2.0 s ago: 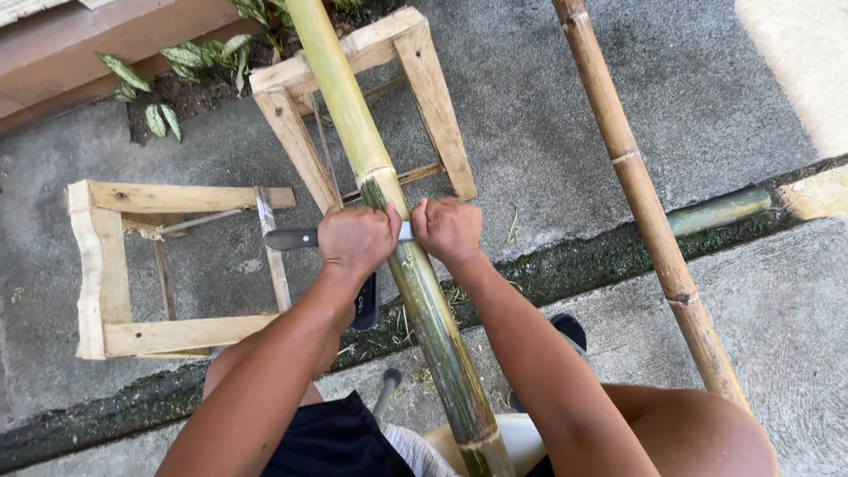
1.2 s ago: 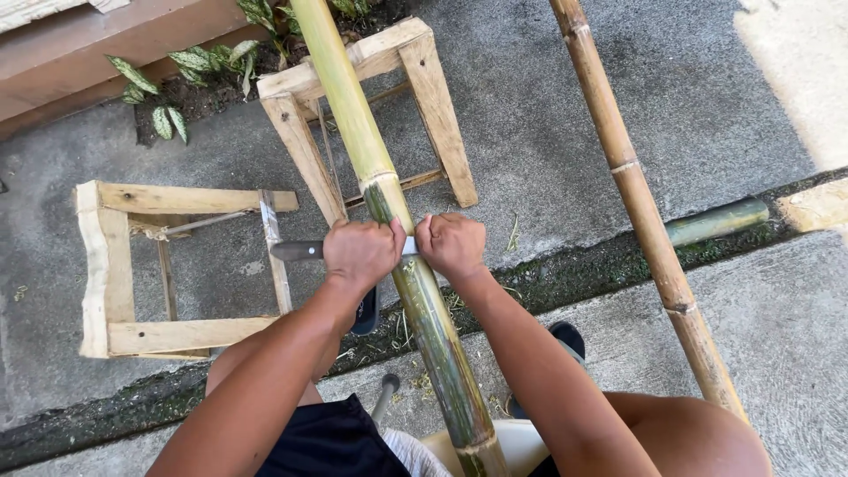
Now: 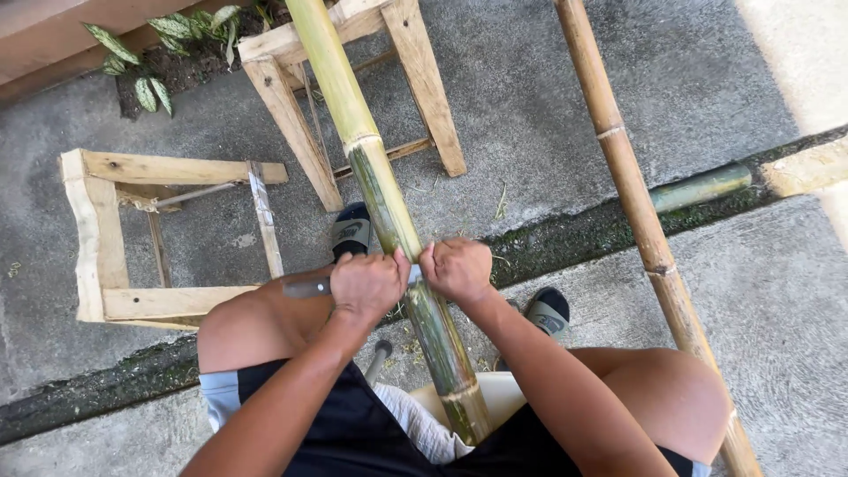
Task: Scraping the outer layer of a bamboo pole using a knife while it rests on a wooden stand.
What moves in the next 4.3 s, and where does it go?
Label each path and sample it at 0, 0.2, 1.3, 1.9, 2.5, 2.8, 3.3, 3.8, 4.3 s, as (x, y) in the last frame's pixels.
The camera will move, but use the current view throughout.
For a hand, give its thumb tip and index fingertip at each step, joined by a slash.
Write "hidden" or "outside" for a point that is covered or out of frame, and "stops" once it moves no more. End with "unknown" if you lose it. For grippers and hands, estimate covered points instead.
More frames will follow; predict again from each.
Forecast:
knife with dark handle: (382, 278) (398, 344) (364, 204) (365, 215) (367, 222) (372, 238) (381, 267) (394, 308) (367, 210)
left hand: (401, 250)/(386, 277) (415, 310)/(399, 335) (391, 178)/(375, 208) (389, 189)/(374, 216) (392, 197)/(376, 224) (396, 211)/(381, 238) (404, 242)/(388, 264) (413, 281)/(396, 307) (395, 184)/(376, 214)
right hand: (426, 244)/(439, 264) (437, 300)/(452, 319) (407, 174)/(420, 198) (408, 184)/(419, 206) (411, 192)/(422, 215) (417, 207)/(426, 229) (424, 235)/(436, 258) (434, 275)/(447, 297) (414, 182)/(422, 204)

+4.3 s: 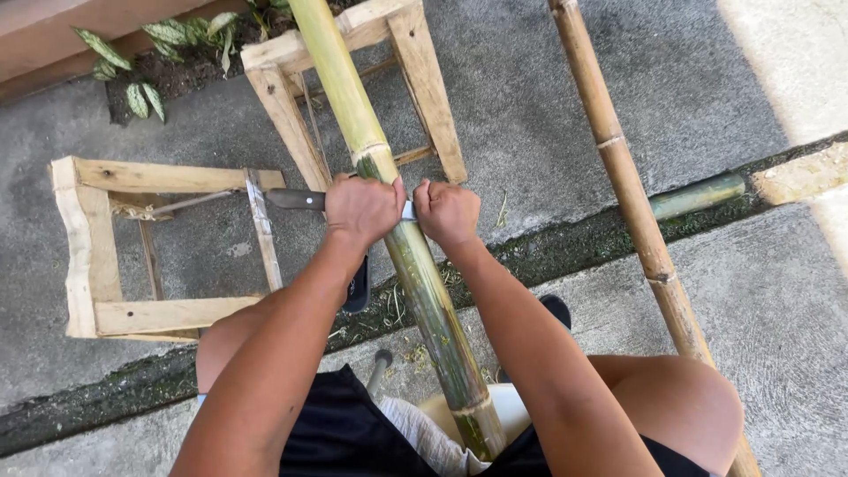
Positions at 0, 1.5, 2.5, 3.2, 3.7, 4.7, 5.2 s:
knife with dark handle: (371, 207) (378, 238) (400, 282) (401, 284) (394, 245) (424, 355) (415, 306)
left hand: (400, 181)/(380, 211) (402, 212)/(385, 239) (424, 258)/(405, 278) (426, 257)/(408, 281) (421, 219)/(401, 243) (454, 331)/(434, 345) (442, 302)/(421, 298)
right hand: (421, 179)/(428, 202) (422, 212)/(433, 233) (443, 253)/(451, 275) (446, 253)/(456, 277) (440, 219)/(447, 243) (469, 324)/(481, 346) (451, 262)/(470, 285)

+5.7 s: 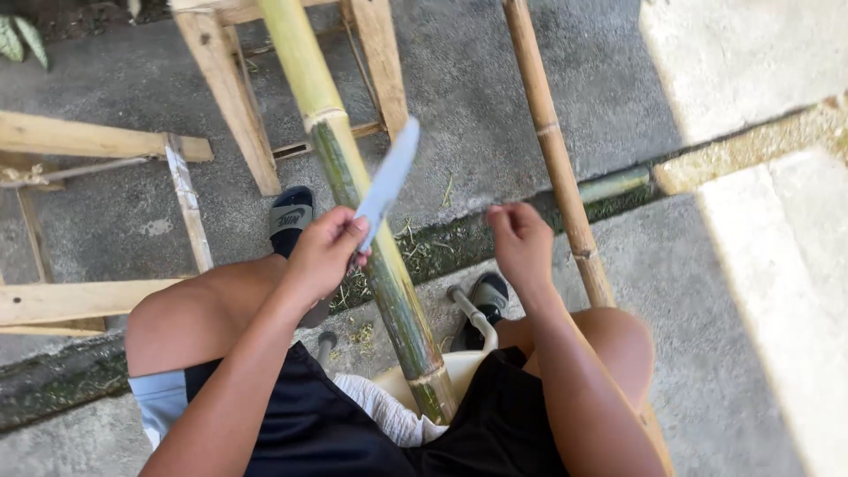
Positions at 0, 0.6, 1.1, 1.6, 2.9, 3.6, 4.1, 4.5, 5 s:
knife with dark handle: (367, 223) (433, 222) (477, 170) (476, 162) (443, 149) (449, 147) (389, 227) (302, 171) (304, 131)
green bamboo pole: (363, 207) (363, 207) (363, 207) (363, 207) (348, 214) (340, 213) stops
left hand: (369, 229)/(368, 239) (437, 227)/(430, 227) (447, 385)/(429, 336) (434, 346)/(418, 308) (360, 214)/(307, 194) (289, 128)/(315, 137) (391, 229)/(385, 221) (303, 139)/(300, 181) (292, 97)/(296, 137)
right hand: (495, 208)/(495, 216) (427, 262)/(436, 261) (462, 196)/(475, 208) (460, 192)/(473, 208) (424, 176)/(425, 188) (431, 171)/(430, 183) (359, 272)/(374, 243) (352, 157)/(364, 157) (331, 86)/(359, 102)

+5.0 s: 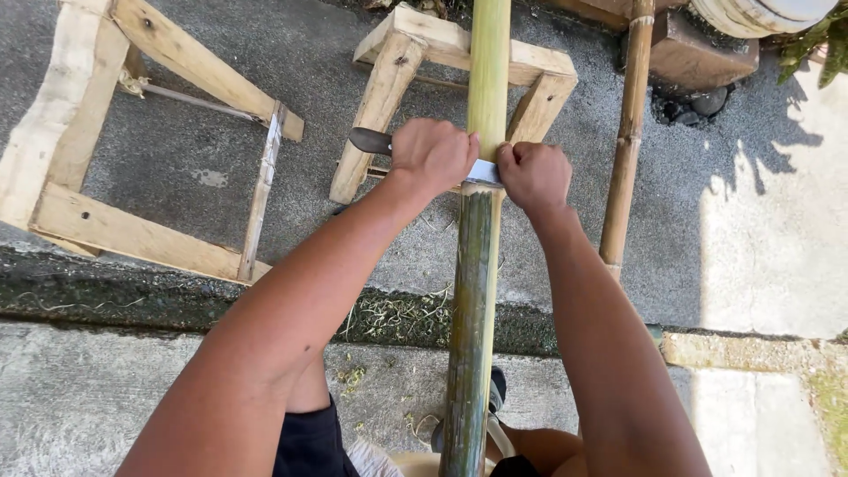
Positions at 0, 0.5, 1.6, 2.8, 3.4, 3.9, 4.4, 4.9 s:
knife with dark handle: (456, 163) (453, 165) (446, 188) (439, 270) (439, 290) (555, 289) (504, 214) (493, 208)
left hand: (477, 135)/(449, 164) (483, 138)/(452, 175) (470, 162)/(449, 193) (466, 247)/(439, 279) (451, 287)/(433, 303) (543, 271)/(529, 252) (468, 178)/(473, 188) (451, 150)/(465, 170)
right hand: (504, 142)/(513, 166) (508, 141)/(510, 175) (499, 161)/(504, 190) (491, 245)/(499, 276) (540, 319)/(561, 311) (543, 318)/(538, 302) (497, 218)/(530, 246) (479, 217)/(524, 238)

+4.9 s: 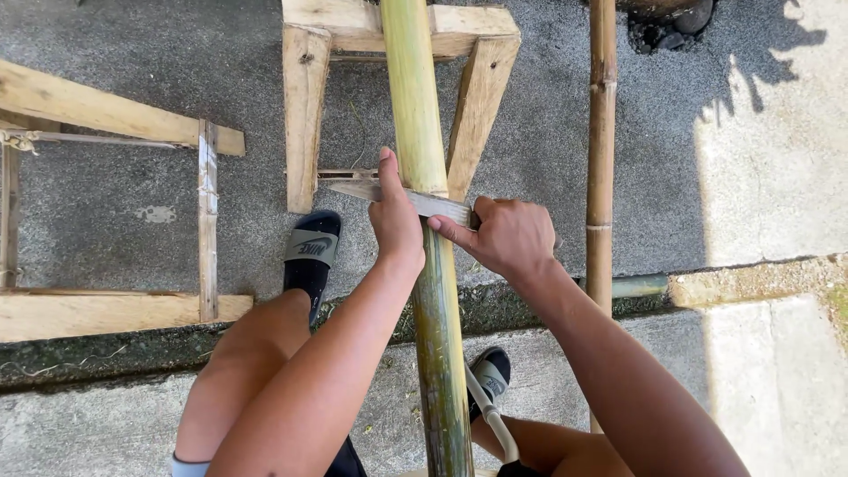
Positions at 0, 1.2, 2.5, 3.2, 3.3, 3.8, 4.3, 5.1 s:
knife with dark handle: (448, 211) (428, 215) (431, 223) (426, 218) (425, 217) (553, 233) (545, 243) (547, 240)
green bamboo pole: (435, 258) (429, 267) (429, 267) (429, 267) (429, 267) (440, 277) (446, 264) (439, 261)
left hand: (386, 153)/(413, 165) (381, 143)/(410, 170) (375, 166)/(402, 181) (373, 155)/(400, 171) (376, 153)/(402, 168) (418, 215)/(438, 225) (486, 231)/(421, 208) (495, 273)/(435, 214)
right hand: (432, 226)/(489, 237) (423, 220)/(466, 235) (421, 239)/(474, 249) (414, 238)/(467, 245) (414, 239)/(461, 252) (570, 229)/(543, 280) (564, 241)/(538, 292) (564, 237)/(533, 275)

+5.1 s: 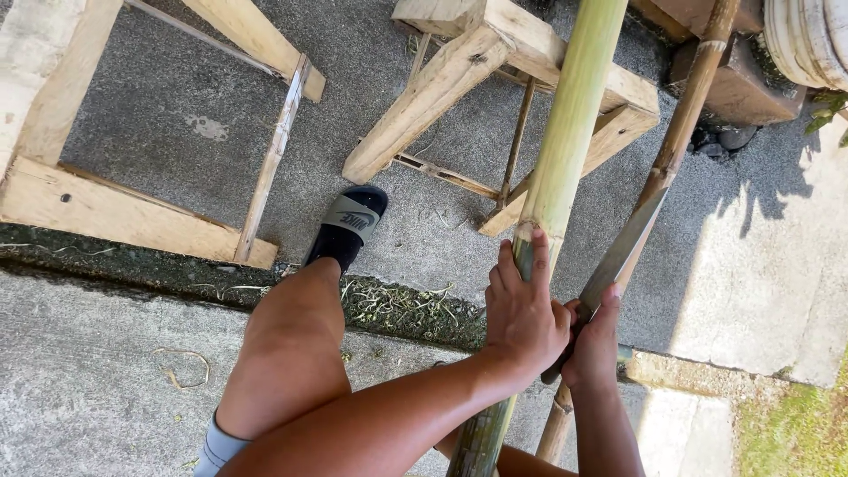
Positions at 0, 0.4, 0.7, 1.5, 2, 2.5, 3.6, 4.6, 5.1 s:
knife with dark handle: (600, 286) (586, 290) (583, 290) (570, 262) (530, 257) (519, 233) (511, 217) (510, 232) (496, 218)
left hand: (562, 304)/(529, 230) (561, 306)/(529, 239) (557, 293)/(523, 220) (544, 219)/(511, 216) (510, 195)/(512, 209) (513, 174)/(510, 217) (513, 162)/(502, 180) (524, 182)/(499, 193) (522, 171)/(473, 179)
right hand: (620, 290)/(573, 312) (606, 292)/(551, 301) (599, 294)/(541, 287) (572, 275)/(545, 313) (516, 269)/(557, 292) (512, 250)/(547, 272) (502, 229)/(523, 255) (502, 247)/(528, 266) (493, 232)/(514, 253)

